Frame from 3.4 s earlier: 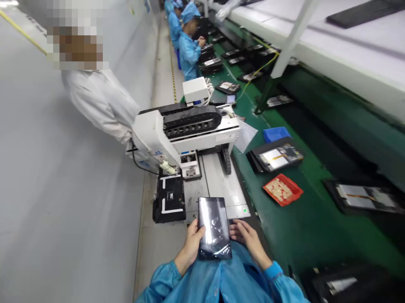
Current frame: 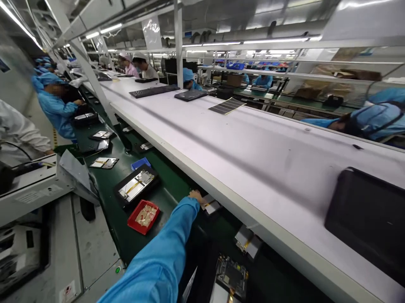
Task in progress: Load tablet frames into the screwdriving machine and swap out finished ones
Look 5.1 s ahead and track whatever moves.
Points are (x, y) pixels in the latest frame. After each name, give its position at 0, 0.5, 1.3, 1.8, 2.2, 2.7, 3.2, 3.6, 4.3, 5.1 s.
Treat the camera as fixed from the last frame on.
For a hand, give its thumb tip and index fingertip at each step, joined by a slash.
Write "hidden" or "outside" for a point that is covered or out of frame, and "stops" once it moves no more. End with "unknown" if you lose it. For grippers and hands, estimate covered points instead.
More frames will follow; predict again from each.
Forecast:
tablet frame with battery and orange ribbon: hidden hidden (182, 235) (186, 233) (180, 230) (176, 229) (177, 232) (178, 229) (149, 221) (120, 222)
tablet frame on black foam pad: (137, 185) (137, 185) (134, 174) stops

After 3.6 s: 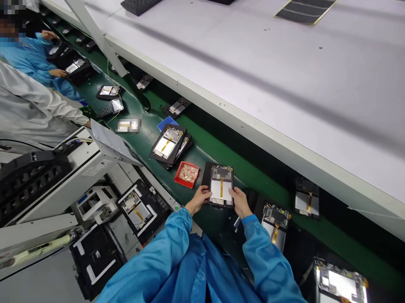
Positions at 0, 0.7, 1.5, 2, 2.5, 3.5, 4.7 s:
tablet frame with battery and orange ribbon: (221, 185) (198, 193) (158, 210) (149, 218) (143, 226) (110, 232) (116, 223)
left hand: (214, 192)/(211, 189) (193, 209)/(193, 196) (147, 244)/(154, 218) (140, 277)/(146, 230) (134, 284)/(137, 240) (116, 281)/(111, 251) (119, 258)/(115, 237)
right hand: (226, 187)/(227, 189) (199, 237)/(204, 232) (165, 250)/(172, 249) (156, 257)/(165, 257) (163, 263)/(177, 246) (119, 296)/(119, 296) (176, 191)/(178, 192)

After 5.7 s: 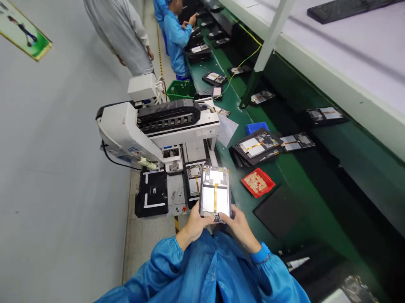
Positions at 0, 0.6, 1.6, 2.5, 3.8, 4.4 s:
tablet frame with battery and orange ribbon: (215, 193) (201, 189) (201, 184) (165, 192) (160, 197) (179, 193)
left hand: (216, 219)/(209, 201) (195, 215)/(197, 197) (187, 200)/(190, 191) (160, 202)/(160, 201) (155, 204)/(154, 206) (174, 197)/(174, 198)
right hand: (220, 211)/(220, 205) (209, 196)/(209, 191) (204, 216)/(203, 222) (169, 215)/(172, 222) (188, 180)/(190, 179) (198, 172)/(200, 170)

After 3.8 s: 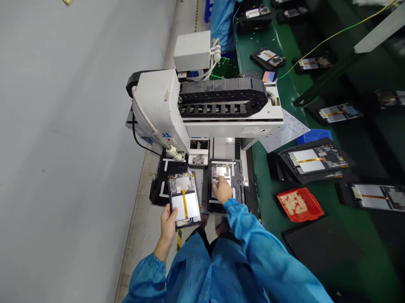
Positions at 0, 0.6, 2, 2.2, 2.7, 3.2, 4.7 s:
tablet frame with battery and orange ribbon: (184, 199) (202, 195) (222, 183) stops
tablet frame with battery and orange ribbon: (221, 177) (224, 180) (309, 233) (308, 237) (226, 233) (248, 247) (230, 249)
left hand: (178, 207)/(176, 206) (197, 200)/(195, 199) (214, 192)/(207, 187) (208, 201)/(204, 198) (222, 226)/(218, 221) (252, 230)/(248, 238) (238, 239)/(241, 244)
right hand: (215, 183)/(216, 182) (230, 177)/(232, 176) (334, 238)/(334, 232) (331, 245)/(332, 238) (253, 228)/(249, 220) (259, 239)/(252, 233) (251, 228)/(247, 214)

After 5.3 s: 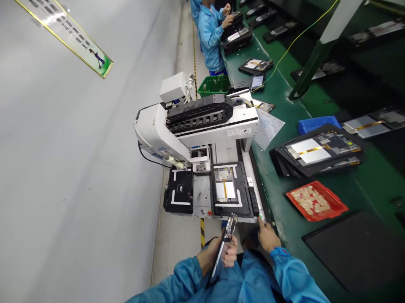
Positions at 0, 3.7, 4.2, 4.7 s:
tablet frame with battery and orange ribbon: (223, 246) (173, 283) (178, 277) (185, 277)
left hand: (232, 241)/(235, 244) (188, 276)/(190, 290) (189, 281)/(191, 289) (193, 277)/(197, 289)

